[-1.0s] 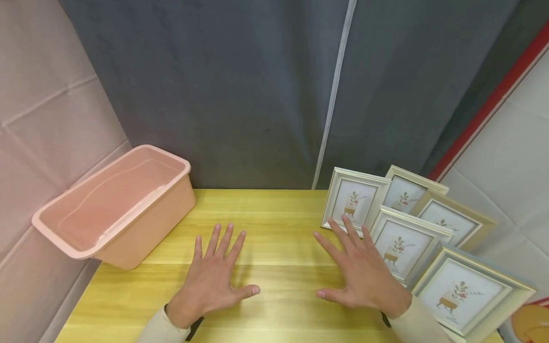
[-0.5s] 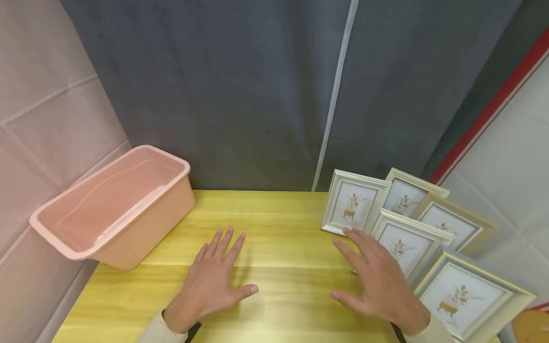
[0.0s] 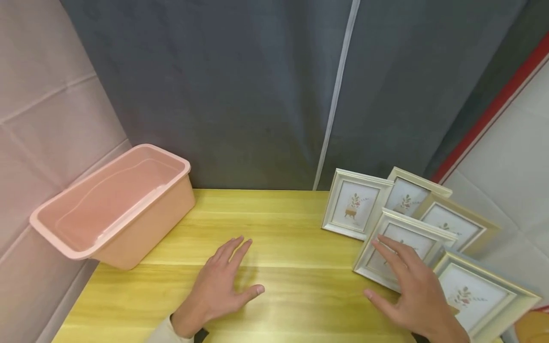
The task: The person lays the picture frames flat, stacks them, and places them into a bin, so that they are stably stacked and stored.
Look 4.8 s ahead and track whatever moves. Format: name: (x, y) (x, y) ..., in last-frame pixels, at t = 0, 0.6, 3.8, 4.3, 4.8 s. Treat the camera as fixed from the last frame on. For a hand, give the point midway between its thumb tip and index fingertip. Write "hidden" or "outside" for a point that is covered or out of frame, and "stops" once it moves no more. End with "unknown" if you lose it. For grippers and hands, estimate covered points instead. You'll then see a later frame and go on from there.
gold picture frame with blue trim: (464, 299) (464, 299) (441, 321) (397, 303) (355, 289)
left hand: (256, 264) (260, 271) (283, 270) (300, 266) (310, 261)
right hand: (369, 268) (433, 273) (486, 295) (432, 277) (385, 257)

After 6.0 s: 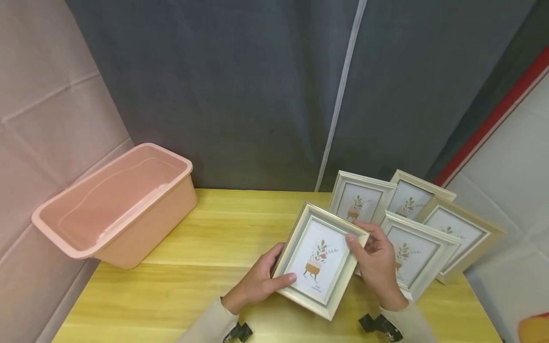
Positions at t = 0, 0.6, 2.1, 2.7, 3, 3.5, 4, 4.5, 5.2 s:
gold picture frame with blue trim: (318, 260) (315, 256) (305, 258) (301, 267) (293, 269) (290, 271) stops
left hand: (298, 263) (280, 259) (267, 255) (261, 253) (257, 253) (257, 256) (258, 257) (259, 262) (259, 264)
right hand: (354, 232) (353, 241) (342, 249) (334, 254) (325, 259) (321, 263) (322, 265) (322, 269) (332, 264)

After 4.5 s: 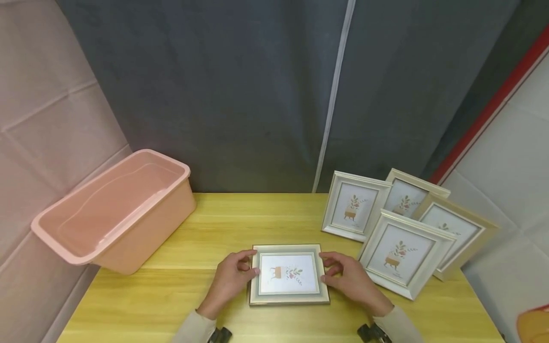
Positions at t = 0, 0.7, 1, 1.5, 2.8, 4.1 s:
right hand: (321, 269) (330, 263) (341, 258) (372, 254) (463, 244) (442, 243)

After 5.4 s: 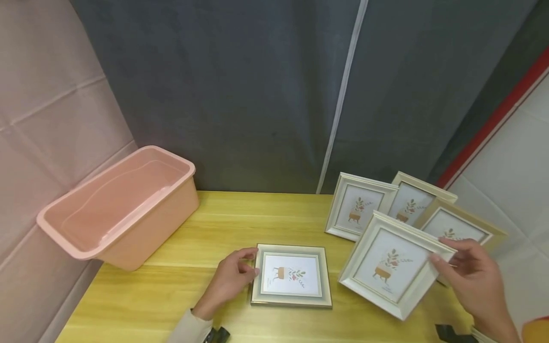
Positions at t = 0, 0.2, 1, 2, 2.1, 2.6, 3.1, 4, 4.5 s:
white picture frame with gold trim: (391, 264) (385, 265) (348, 275) (323, 279) (323, 278) (321, 268) (320, 262) (317, 258) (311, 256)
left hand: (258, 263) (260, 260) (284, 262) (298, 272) (297, 273) (292, 273) (286, 266) (279, 265) (279, 265)
right hand: (438, 253) (432, 252) (391, 249) (362, 247) (361, 247) (361, 245) (364, 245) (361, 249) (356, 250)

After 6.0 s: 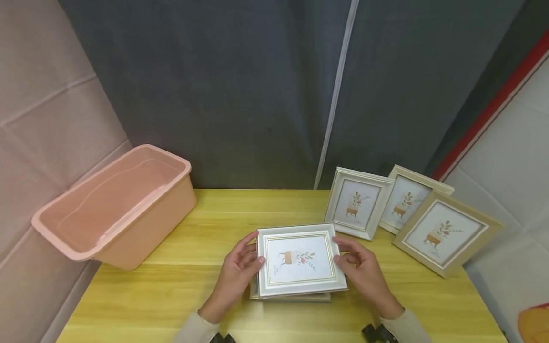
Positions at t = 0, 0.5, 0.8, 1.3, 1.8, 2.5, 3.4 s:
white picture frame with gold trim: (299, 259) (293, 263) (292, 264) stops
right hand: (335, 251) (328, 255) (325, 256) (323, 260) (324, 260) (334, 248) (381, 204)

